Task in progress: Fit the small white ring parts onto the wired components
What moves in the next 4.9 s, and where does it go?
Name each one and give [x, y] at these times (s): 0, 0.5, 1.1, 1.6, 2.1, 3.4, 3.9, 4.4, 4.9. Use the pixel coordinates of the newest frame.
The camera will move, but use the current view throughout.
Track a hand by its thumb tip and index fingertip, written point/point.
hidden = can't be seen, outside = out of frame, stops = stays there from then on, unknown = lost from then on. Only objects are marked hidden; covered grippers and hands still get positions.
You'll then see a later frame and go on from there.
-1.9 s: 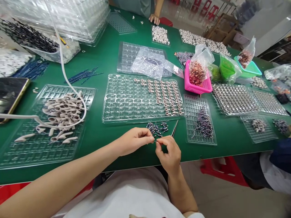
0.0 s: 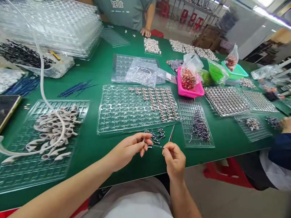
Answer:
white stem-shaped housing: [144, 141] [148, 145] [147, 145] [147, 145] [149, 145] [151, 149] [153, 148] stops
left hand: [148, 142]/[153, 137] [152, 151]/[154, 144] [150, 149]/[154, 138] [149, 148]/[152, 138] [148, 145]/[150, 144] [151, 149]/[156, 148] [152, 149]/[157, 146] [152, 150]/[157, 148] [151, 150]/[156, 143]
right hand: [166, 149]/[164, 152] [164, 151]/[163, 152] [160, 152]/[159, 152] [159, 152]/[158, 153] [159, 151]/[158, 154] [157, 151]/[156, 154] [156, 151]/[155, 149] [156, 153]/[155, 150] [160, 151]/[160, 152]

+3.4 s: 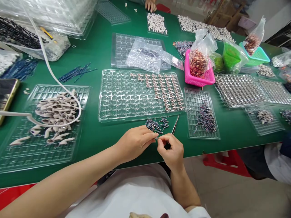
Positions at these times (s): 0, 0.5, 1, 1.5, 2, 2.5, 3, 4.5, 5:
white stem-shaped housing: hidden hidden hidden hidden hidden hidden hidden [150, 124] [144, 125]
left hand: [154, 138]/[159, 137] [155, 138]/[160, 135] [155, 139]/[161, 137] [154, 139]/[159, 132] [154, 137]/[156, 137] [144, 133]/[146, 134] [58, 112]/[57, 101] [153, 126]/[154, 121] [146, 127]/[151, 125]
right hand: [160, 140]/[159, 143] [159, 140]/[158, 138] [159, 142]/[158, 139] [163, 140]/[163, 141] [164, 139]/[164, 143] [163, 140]/[163, 140] [162, 142]/[160, 141] [167, 136]/[165, 135] [168, 136]/[165, 138]

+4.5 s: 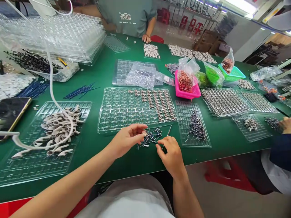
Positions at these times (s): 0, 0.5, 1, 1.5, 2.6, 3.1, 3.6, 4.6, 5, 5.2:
thin blue wired component: hidden [154, 141] [149, 148] [151, 147] [151, 146] [153, 148] [156, 147] [156, 145] stops
white stem-shaped housing: [144, 133] [138, 134] hidden hidden hidden hidden hidden [147, 142] stops
left hand: [146, 135]/[148, 130] [141, 136]/[145, 134] [146, 148]/[149, 143] [149, 145]/[147, 149] [150, 146]/[145, 150] [146, 146]/[146, 150] [142, 141]/[142, 147] [150, 145]/[150, 144] stops
right hand: [161, 145]/[158, 144] [161, 145]/[159, 147] [155, 151]/[153, 152] [154, 150]/[153, 147] [155, 150]/[154, 150] [159, 149]/[158, 152] [162, 148]/[161, 151] [162, 149]/[161, 149] stops

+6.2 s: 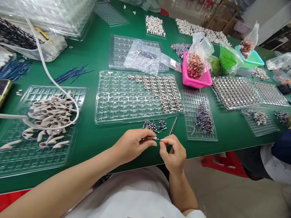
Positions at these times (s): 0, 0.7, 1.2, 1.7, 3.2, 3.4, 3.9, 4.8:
white stem-shaped housing: [153, 138] [154, 140] [156, 142] [156, 144] [157, 139] [135, 127] hidden hidden
left hand: [155, 142]/[154, 140] [156, 143]/[156, 140] [157, 146]/[158, 143] [157, 146]/[158, 144] [150, 140]/[151, 140] [125, 129]/[128, 129] [39, 103]/[35, 101] [149, 86]/[147, 89]

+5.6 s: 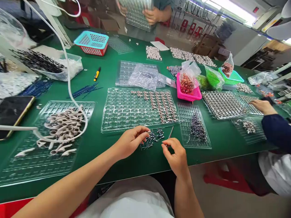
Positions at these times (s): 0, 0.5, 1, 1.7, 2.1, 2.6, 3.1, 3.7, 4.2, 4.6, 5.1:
thin blue wired component: hidden hidden hidden [153, 146] [154, 146] [154, 146] [154, 146] [155, 147] [159, 145] [160, 143] [161, 143]
white stem-shaped housing: [149, 132] hidden hidden hidden hidden hidden hidden [140, 142] [144, 142] [148, 142] [152, 141]
left hand: [148, 133]/[150, 132] [146, 134]/[149, 132] [143, 136]/[146, 136] [152, 148]/[152, 146] [152, 147]/[152, 149] [153, 145]/[151, 150] [153, 144]/[149, 149] [151, 145]/[148, 149] [147, 139]/[145, 144] [146, 141]/[152, 139] [152, 143]/[157, 140]
right hand: [165, 145]/[162, 144] [158, 141]/[156, 142] [162, 143]/[159, 143] [159, 148]/[158, 148] [157, 149]/[156, 146] [158, 149]/[156, 146] [157, 150]/[156, 149] [161, 149]/[160, 151] [166, 147]/[164, 148] stops

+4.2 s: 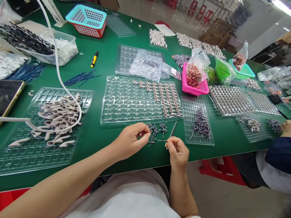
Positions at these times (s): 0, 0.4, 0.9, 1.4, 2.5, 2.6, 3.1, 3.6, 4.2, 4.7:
white stem-shaped housing: [147, 137] [150, 137] [155, 137] [155, 137] [154, 137] [154, 137] [154, 137] [156, 139] [156, 141] [158, 143]
left hand: [150, 134]/[148, 139] [149, 136]/[155, 135] [156, 139]/[160, 135] [157, 141]/[156, 139] [157, 140]/[157, 138] [157, 140]/[157, 138] [157, 139]/[157, 137] [156, 141]/[157, 139] [156, 140]/[156, 141] [158, 144]/[159, 142]
right hand: [169, 142]/[167, 144] [170, 141]/[168, 142] [170, 144]/[169, 143] [169, 144]/[168, 143] [168, 143]/[166, 143] [168, 143]/[166, 143] [167, 144]/[165, 144] [164, 144]/[163, 145] [161, 144]/[159, 145] [161, 146]/[161, 142]

